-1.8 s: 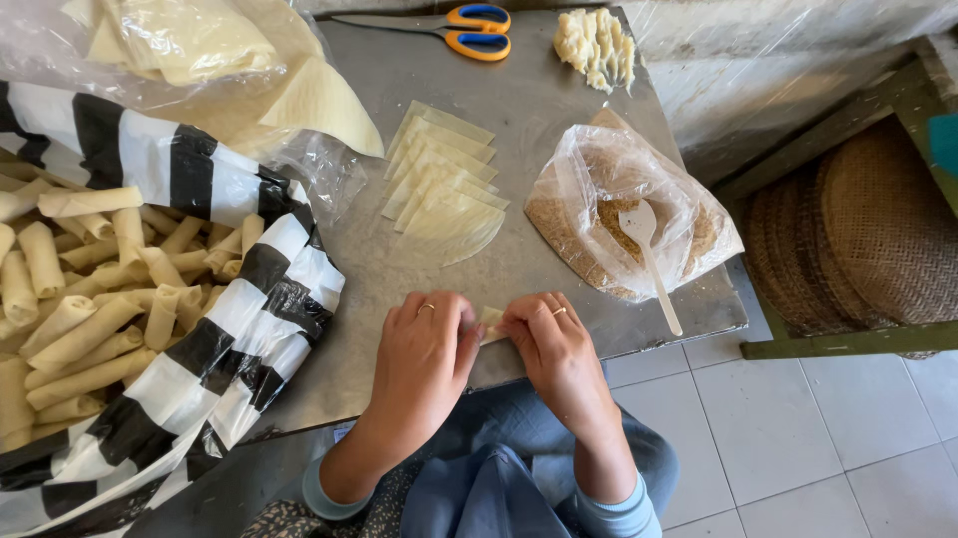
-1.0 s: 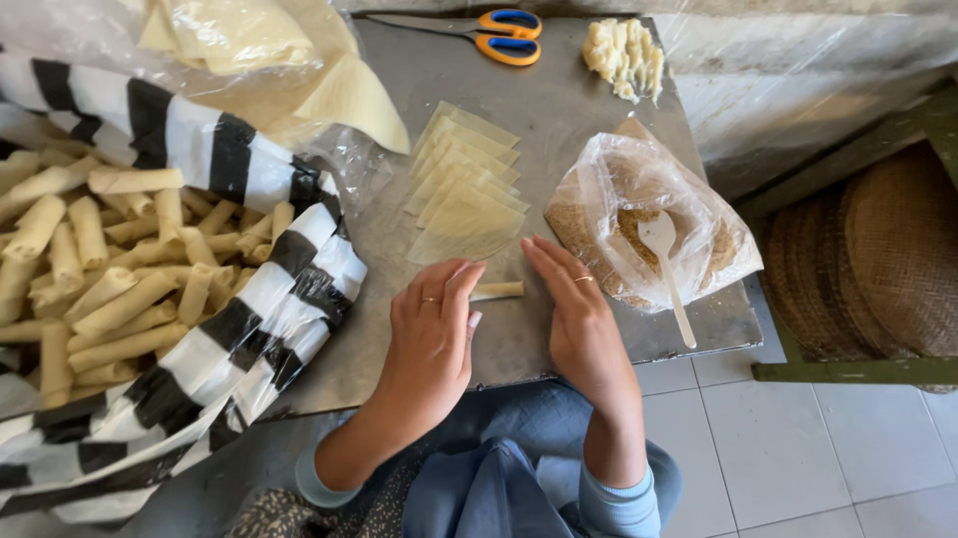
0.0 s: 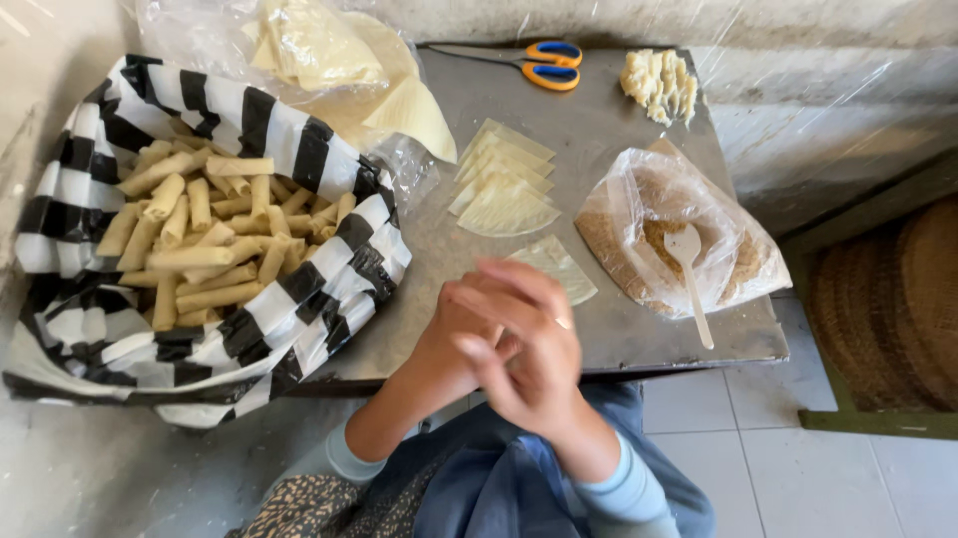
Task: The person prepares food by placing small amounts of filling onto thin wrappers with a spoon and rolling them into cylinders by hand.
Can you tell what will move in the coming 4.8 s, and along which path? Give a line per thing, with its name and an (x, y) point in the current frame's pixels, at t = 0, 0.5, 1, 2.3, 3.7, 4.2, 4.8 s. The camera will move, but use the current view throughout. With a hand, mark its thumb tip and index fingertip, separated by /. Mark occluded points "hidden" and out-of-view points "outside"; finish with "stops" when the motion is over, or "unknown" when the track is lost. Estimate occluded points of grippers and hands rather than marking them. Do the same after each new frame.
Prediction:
white plastic spoon: (690, 278) (690, 271) (699, 255) (621, 308) (696, 272) stops
thin spring roll wrapper: (551, 269) (545, 268) (549, 269) (549, 279) (547, 283) (545, 284) (553, 301)
left hand: (531, 336)/(528, 297) (543, 345)/(537, 295) (544, 345)/(538, 296) (515, 310)/(517, 286) (510, 304)/(500, 289) (508, 302)/(508, 271) (514, 324)/(528, 294)
right hand: (463, 335)/(481, 297) (692, 329)/(728, 306) (732, 288)/(722, 280) (686, 349)/(665, 334) (734, 320)/(820, 318) (586, 298)/(604, 293) (585, 318)/(606, 300)

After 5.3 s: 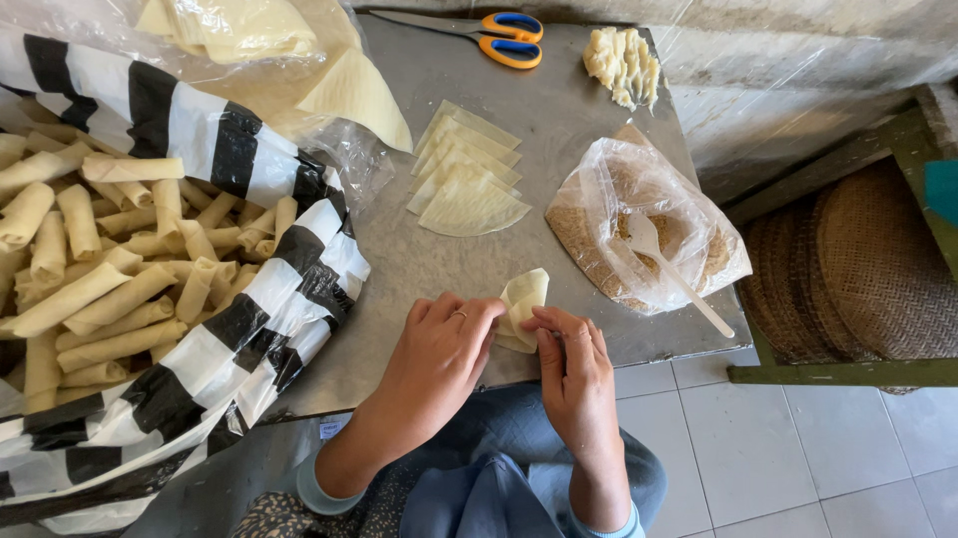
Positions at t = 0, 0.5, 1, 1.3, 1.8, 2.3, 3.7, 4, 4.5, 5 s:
thin spring roll wrapper: (522, 308) (523, 305) (523, 305) (521, 303) (518, 305) (520, 305) (516, 328) (513, 302) (524, 294) (728, 400)
thin spring roll wrapper: (473, 206) (473, 206) (473, 206) (473, 206) (473, 206) (473, 206) (473, 206) (473, 206) (473, 206) (476, 232)
left hand: (491, 335)/(501, 307) (493, 339)/(503, 310) (496, 338)/(502, 312) (500, 344)/(498, 324) (501, 325)/(491, 322) (501, 324)/(494, 320) (497, 326)/(492, 304) (479, 311)/(482, 265) (507, 325)/(472, 241) (502, 291)/(469, 258)
right hand: (540, 332)/(542, 312) (528, 346)/(522, 325) (521, 352)/(526, 320) (525, 334)/(542, 324) (520, 336)/(530, 320) (521, 343)/(529, 324) (567, 384)/(530, 329) (556, 313)/(530, 261) (540, 308)/(544, 284) (693, 372)/(737, 385)

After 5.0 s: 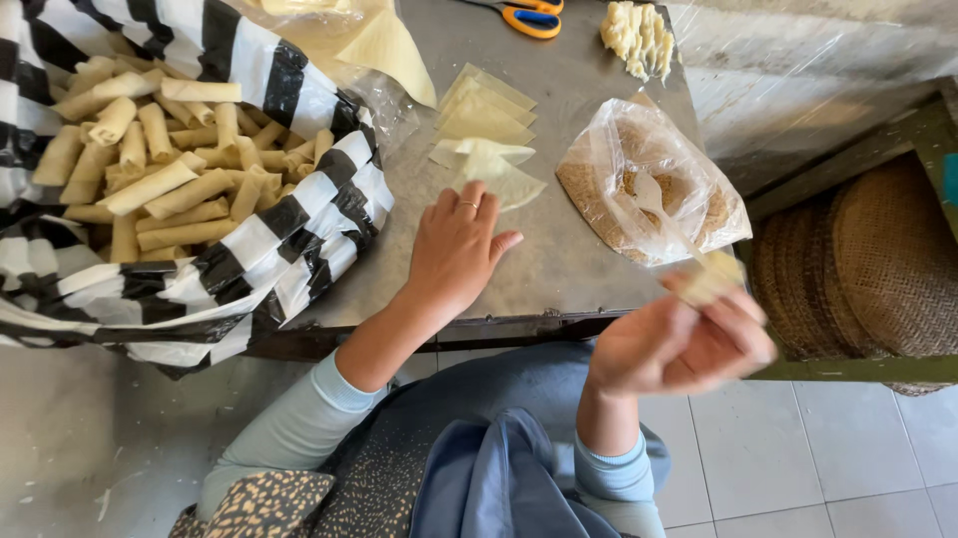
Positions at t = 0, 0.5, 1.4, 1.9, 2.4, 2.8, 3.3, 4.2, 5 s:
white plastic spoon: (669, 224) (669, 224) (685, 234) (717, 243) (712, 250) (592, 289) (568, 310) (674, 238) (674, 238)
thin spring roll wrapper: (709, 279) (149, 271) hidden hidden hidden hidden hidden hidden hidden
thin spring roll wrapper: (498, 182) (506, 200) (533, 264) (526, 264) (528, 264) (530, 263) (526, 261) (530, 257) (521, 251)
left hand: (518, 239)/(490, 207) (519, 271)/(496, 218) (529, 311)/(506, 293) (495, 255)/(480, 251) (496, 262)/(487, 242) (490, 262)/(492, 235) (487, 260)/(487, 233) (492, 286)/(502, 262) (496, 282)/(503, 270)
right hand: (686, 289)/(725, 298) (513, 270)/(517, 251) (727, 259)/(714, 251) (762, 275)/(748, 264) (780, 292)/(762, 282) (660, 314)/(647, 304) (631, 338)/(620, 340) (658, 282)/(691, 290) (532, 287)/(537, 264)

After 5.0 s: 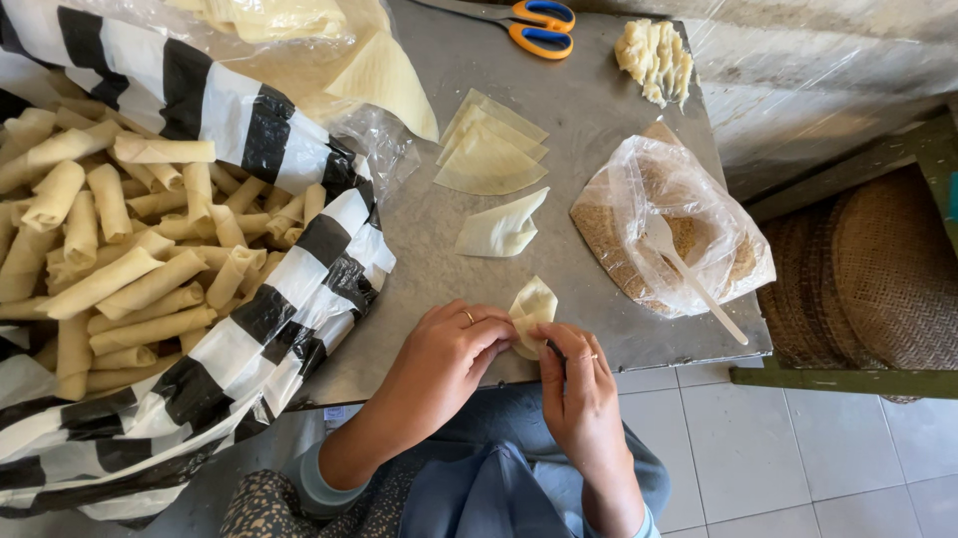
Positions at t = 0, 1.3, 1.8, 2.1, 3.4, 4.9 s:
thin spring roll wrapper: (531, 315) (532, 312) (530, 321) (534, 321) (522, 295) (176, 202)
thin spring roll wrapper: (501, 227) (501, 227) (501, 227) (501, 227) (501, 227) (520, 345)
left hand: (504, 346)/(511, 334) (514, 327)/(506, 325) (511, 335)/(496, 324) (516, 338)/(511, 335) (500, 322)/(495, 271) (497, 365)/(471, 280)
right hand: (542, 348)/(548, 325) (531, 346)/(545, 332) (544, 338)/(558, 326) (538, 348)/(545, 336) (544, 310)/(536, 281) (551, 300)/(539, 287)

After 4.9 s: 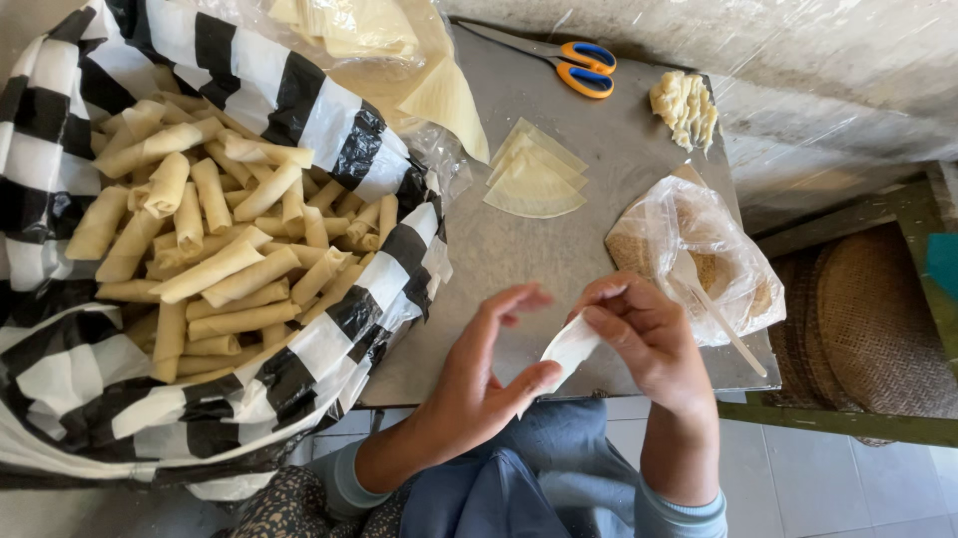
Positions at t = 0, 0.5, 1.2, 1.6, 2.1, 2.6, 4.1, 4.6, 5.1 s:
white plastic spoon: (713, 311) (713, 311) (713, 311) (713, 311) (713, 311) (713, 311) (713, 311) (785, 288) (769, 298)
thin spring roll wrapper: (566, 353) (542, 348) (575, 341) (554, 331) (552, 323) (552, 323) (552, 323) (552, 323) (568, 322)
thick stack of wedge-shaped wrappers: (446, 105) (446, 105) (446, 105) (446, 105) (432, 100) (497, 121) (484, 236) stops
left hand: (555, 369)/(535, 288) (551, 350)/(522, 344) (547, 340)/(527, 348) (522, 340)/(505, 320) (529, 346)/(510, 295) (537, 351)/(514, 289) (574, 516)/(581, 518) (554, 370)/(541, 339) (524, 324)/(512, 312)
right hand: (596, 313)/(585, 300) (624, 329)/(602, 302) (590, 301)/(579, 271) (586, 257)/(576, 229) (462, 143)/(442, 80) (539, 124)/(515, 93) (740, 396)/(780, 390) (781, 346)/(766, 338) (786, 349)/(766, 341)

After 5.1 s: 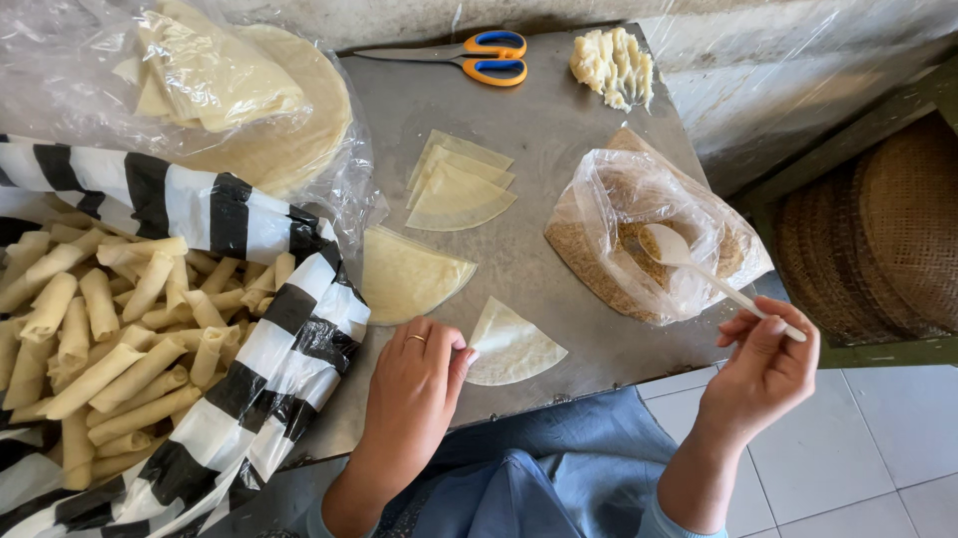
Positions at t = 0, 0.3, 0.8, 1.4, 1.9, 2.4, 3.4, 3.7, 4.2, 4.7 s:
white plastic spoon: (714, 279) (697, 308) (542, 361) (568, 343) (672, 275) (666, 281) stops
thin spring roll wrapper: (510, 345) (501, 345) (492, 344) (494, 343) (500, 342) (499, 342) (486, 336) stops
left hand: (473, 354)/(455, 346) (468, 348)/(451, 334) (456, 351)/(446, 321) (460, 353)/(450, 321) (481, 389)/(472, 338) (474, 382)/(476, 365) (469, 378)/(473, 360) (475, 379)/(471, 355) (468, 359)/(456, 345) (474, 357)/(461, 356)
right hand: (780, 316)/(758, 310) (782, 354)/(763, 343) (628, 381)/(616, 369) (656, 365)/(639, 354) (717, 308)/(745, 289) (544, 354)/(560, 346) (493, 390)/(502, 341) (503, 381)/(494, 345) (488, 357)/(492, 332) (502, 359)/(501, 345)

